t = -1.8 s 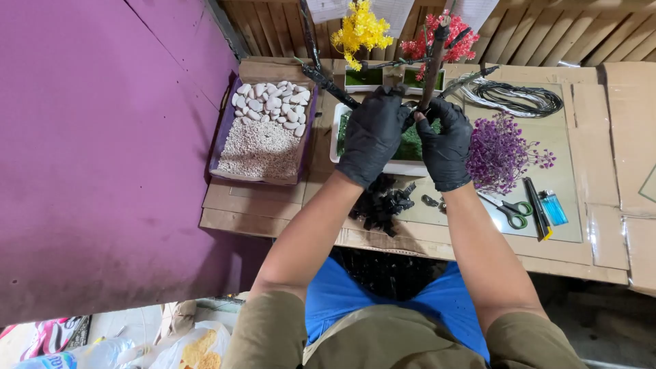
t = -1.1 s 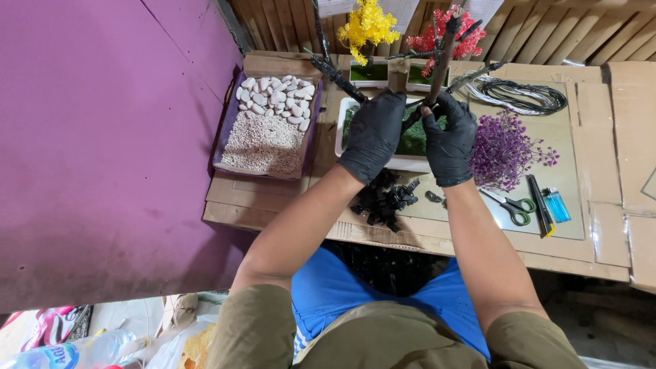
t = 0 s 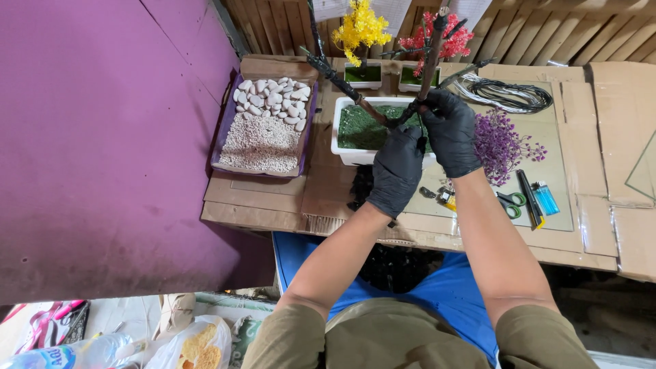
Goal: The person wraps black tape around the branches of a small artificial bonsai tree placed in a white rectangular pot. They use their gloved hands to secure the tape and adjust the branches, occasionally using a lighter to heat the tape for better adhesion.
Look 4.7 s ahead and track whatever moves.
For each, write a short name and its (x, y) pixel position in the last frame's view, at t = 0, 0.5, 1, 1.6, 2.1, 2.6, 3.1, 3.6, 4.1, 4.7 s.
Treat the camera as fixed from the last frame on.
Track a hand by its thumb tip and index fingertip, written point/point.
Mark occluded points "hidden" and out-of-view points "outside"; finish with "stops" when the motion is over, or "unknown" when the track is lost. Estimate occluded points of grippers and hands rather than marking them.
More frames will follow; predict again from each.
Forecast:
black tape strip: (421, 125) (428, 140) (416, 145) (433, 106) (447, 95) (440, 86) (432, 90) (414, 77) (407, 81) (408, 86)
bonsai branch tree in white rectangular pot: (387, 127) (387, 127) (395, 127) stops
left hand: (426, 143)/(421, 130) (433, 161)/(428, 140) (407, 108)/(408, 91) (418, 101)/(418, 92) (418, 103)/(417, 93) (415, 101)/(417, 91) (418, 100)/(418, 92) (412, 88)/(415, 72) (405, 81)/(403, 80) (409, 82)/(408, 72)
right hand: (420, 101)/(423, 91) (413, 116)/(421, 99) (423, 107)/(418, 95) (450, 113)/(447, 104) (474, 90)/(471, 86) (480, 60)/(466, 58) (445, 40)/(442, 43) (414, 56)/(406, 53) (409, 46)/(401, 49) (451, 40)/(431, 18)

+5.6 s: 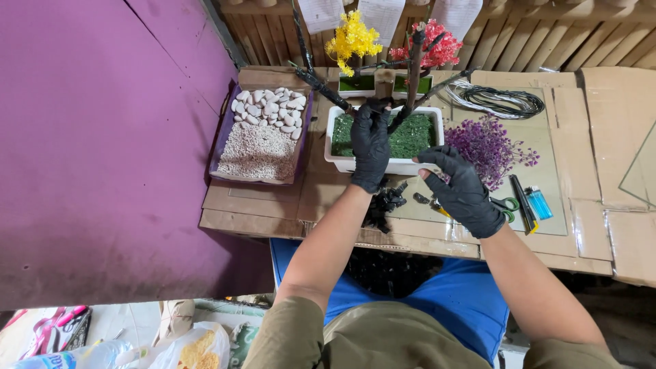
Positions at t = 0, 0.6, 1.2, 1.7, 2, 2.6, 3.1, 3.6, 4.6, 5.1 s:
black tape strip: (381, 107) (381, 109) (404, 136) (406, 128) (411, 129) (421, 109) (425, 96) (424, 93) (408, 88) (401, 86)
left hand: (390, 104)/(384, 102) (393, 109)/(387, 109) (410, 128)/(408, 122) (413, 146)/(409, 140) (418, 153)/(420, 148) (405, 106)/(404, 101) (408, 106)/(405, 99) (404, 104)/(405, 95) (398, 93)/(405, 82) (399, 88)/(404, 81)
right hand: (416, 170)/(416, 158) (403, 189)/(401, 182) (408, 116)/(409, 118) (409, 118)/(413, 114) (418, 122)/(419, 118) (435, 116)/(435, 110) (442, 92)/(441, 89) (441, 67)/(435, 72) (400, 75)/(409, 76) (394, 80)/(397, 79)

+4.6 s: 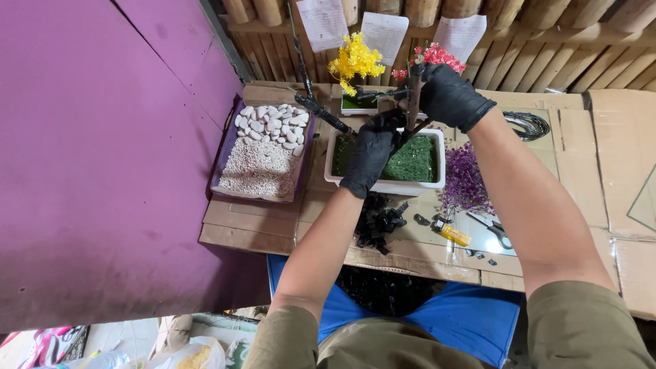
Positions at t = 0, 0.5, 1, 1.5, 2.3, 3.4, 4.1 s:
black tape strip: (408, 115) (401, 113) (400, 115) (389, 126) (385, 137) (407, 149) (419, 129)
left hand: (397, 121)/(405, 109) (398, 117)/(404, 108) (398, 121)/(403, 116) (385, 130)/(386, 122) (397, 138)/(387, 135) (415, 154)/(407, 149) (411, 130)/(407, 124)
right hand: (400, 102)/(409, 103) (394, 105)/(397, 104) (401, 94)/(393, 96) (425, 90)/(420, 84) (404, 181)/(403, 176) (403, 144)/(410, 139) (428, 127)/(437, 127)

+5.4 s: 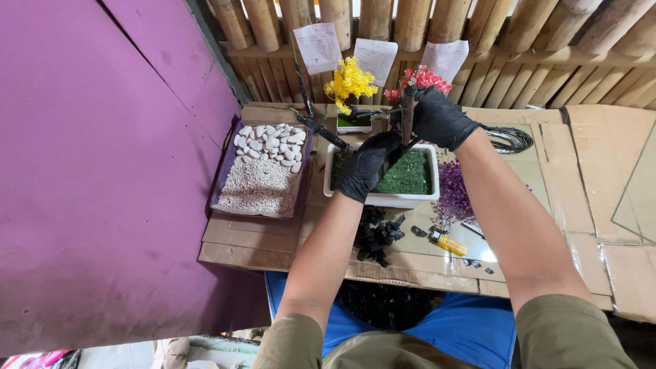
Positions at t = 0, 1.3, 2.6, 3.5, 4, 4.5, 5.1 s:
black tape strip: (406, 138) (389, 145) (407, 146) (411, 141) (414, 141) (418, 141) hidden
left hand: (389, 140)/(391, 132) (396, 145)/(390, 144) (409, 141)/(406, 137) stops
right hand: (409, 114)/(410, 101) (417, 184)/(415, 174) (413, 146)/(417, 149) (413, 140)/(419, 136) (418, 138)/(423, 138) (427, 138)/(430, 138) (497, 145)/(492, 141)

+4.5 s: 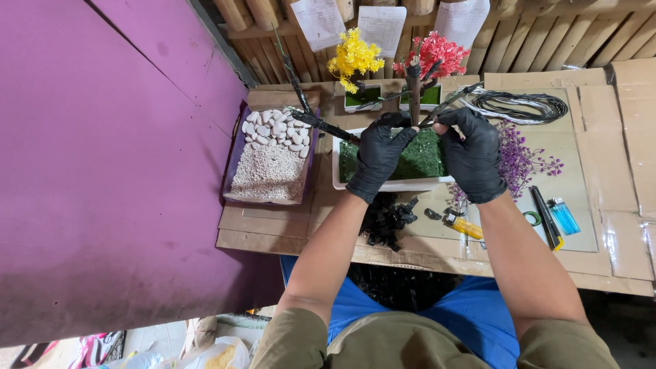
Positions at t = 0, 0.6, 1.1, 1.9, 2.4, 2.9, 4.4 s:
bonsai branch tree in white rectangular pot: (398, 156) (399, 155) (394, 151) (387, 148) (387, 148) (387, 149) (393, 149)
left hand: (422, 127)/(411, 117) (416, 127)/(410, 122) (411, 124)/(404, 117) stops
right hand: (433, 122)/(436, 122) (514, 126)/(508, 123) (438, 188)/(429, 178) (412, 207)/(418, 189) (421, 169)/(419, 152) (407, 113)/(411, 111) (484, 227)/(465, 176)

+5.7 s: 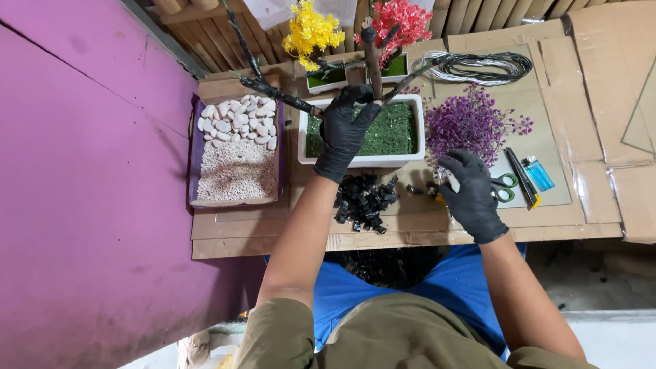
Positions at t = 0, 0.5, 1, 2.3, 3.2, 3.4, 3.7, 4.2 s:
yellow lighter: (438, 194) (443, 196) (424, 138) (400, 101) (401, 147) (376, 149) (402, 115) (394, 130)
left hand: (382, 100)/(373, 92) (385, 100)/(374, 90) (383, 100)/(373, 90) (382, 100)/(373, 89) (384, 101)/(373, 90) (383, 101)/(369, 85) (378, 100)/(362, 75) (381, 102)/(372, 87)
right hand: (445, 183)/(439, 160) (442, 205)/(444, 186) (407, 135)/(411, 133) (384, 109)/(400, 94) (388, 141)/(395, 131) (371, 144)/(371, 114) (388, 124)/(389, 107) (386, 140)/(380, 109)

